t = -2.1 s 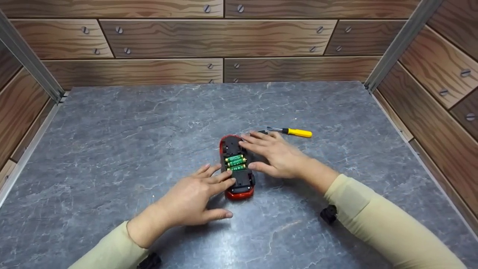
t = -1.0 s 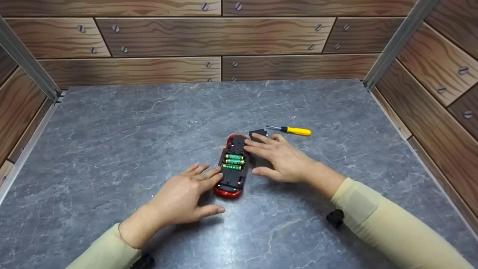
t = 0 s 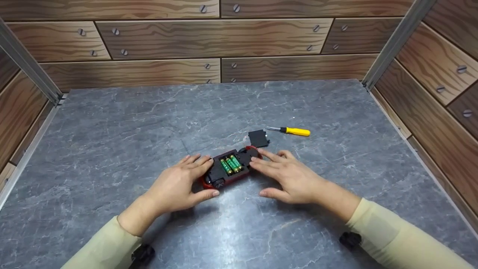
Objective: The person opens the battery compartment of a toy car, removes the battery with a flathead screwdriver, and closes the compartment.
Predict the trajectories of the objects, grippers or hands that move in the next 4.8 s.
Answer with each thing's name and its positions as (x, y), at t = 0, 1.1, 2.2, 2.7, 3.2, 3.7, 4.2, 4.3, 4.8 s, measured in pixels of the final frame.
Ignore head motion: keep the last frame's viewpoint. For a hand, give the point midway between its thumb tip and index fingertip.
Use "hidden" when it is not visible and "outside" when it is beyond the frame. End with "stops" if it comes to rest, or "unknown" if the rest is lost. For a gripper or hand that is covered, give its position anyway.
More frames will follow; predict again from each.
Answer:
left hand: (224, 178) (223, 171) stops
right hand: (261, 180) (261, 189) (246, 164) (244, 166) (242, 167) stops

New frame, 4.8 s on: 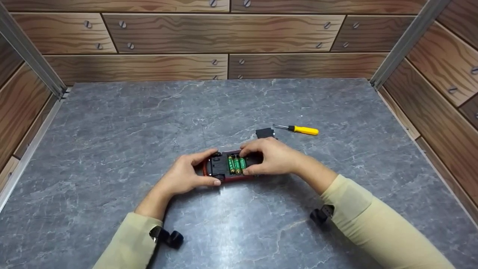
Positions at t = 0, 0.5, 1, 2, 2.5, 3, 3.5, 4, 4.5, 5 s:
green AA battery: (243, 163) (243, 163) (259, 146) (291, 152) stops
right hand: (249, 168) (250, 168) (266, 152) (296, 157) (295, 158) (294, 159) (294, 158) (294, 158) (292, 150) (264, 156)

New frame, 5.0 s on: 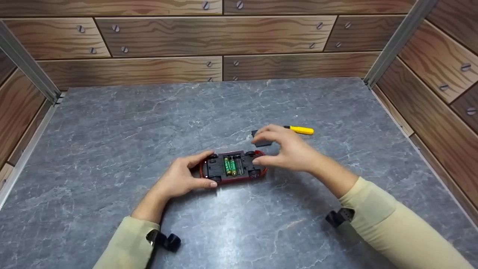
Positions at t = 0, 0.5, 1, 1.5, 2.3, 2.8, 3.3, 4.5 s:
green AA battery: (233, 167) (233, 167) (233, 165) (233, 166) (233, 165) (235, 163) (260, 148) (297, 150)
right hand: (259, 157) (245, 166) (240, 169) (239, 171) (239, 172) (240, 169) (264, 155) (300, 155)

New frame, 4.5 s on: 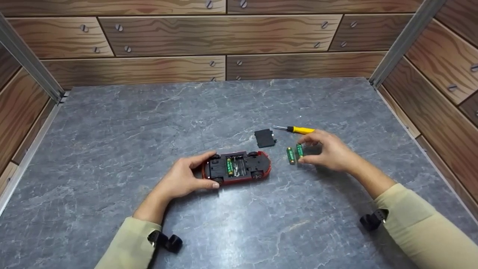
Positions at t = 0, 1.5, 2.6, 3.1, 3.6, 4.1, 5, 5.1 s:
right hand: (303, 156) (302, 159) (303, 157) (299, 150) (269, 155) (244, 164) (237, 169) (237, 169)

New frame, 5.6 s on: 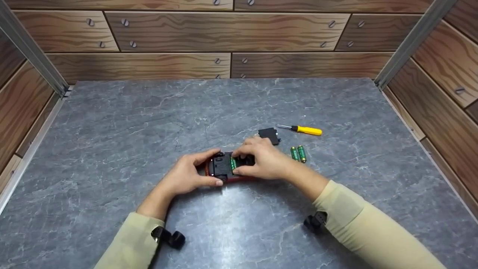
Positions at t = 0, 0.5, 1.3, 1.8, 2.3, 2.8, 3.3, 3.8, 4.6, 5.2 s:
green AA battery: (234, 164) (233, 163) (234, 166) (234, 165) (235, 164) (252, 150) (283, 142) (307, 145) (309, 153) (308, 153)
right hand: (240, 168) (240, 167) (240, 171) (240, 172) (241, 167) (258, 154) (289, 147) (310, 149) (312, 157) (312, 157)

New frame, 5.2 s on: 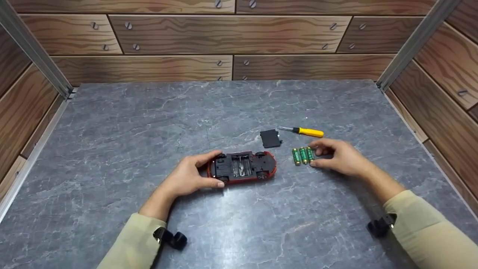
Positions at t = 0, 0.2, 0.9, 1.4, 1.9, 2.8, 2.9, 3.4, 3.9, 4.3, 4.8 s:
black battery cover: (270, 138) (270, 138) (270, 138) (270, 138) (271, 138) (271, 139) (272, 138) (272, 135) (267, 137) (260, 145) (253, 161)
yellow-handled screwdriver: (304, 131) (304, 131) (304, 131) (287, 124) (281, 121) stops
right hand: (314, 159) (314, 158) (302, 144) (285, 142) (281, 140) (279, 141) (280, 140) (281, 137) (278, 141) (270, 150) (262, 163)

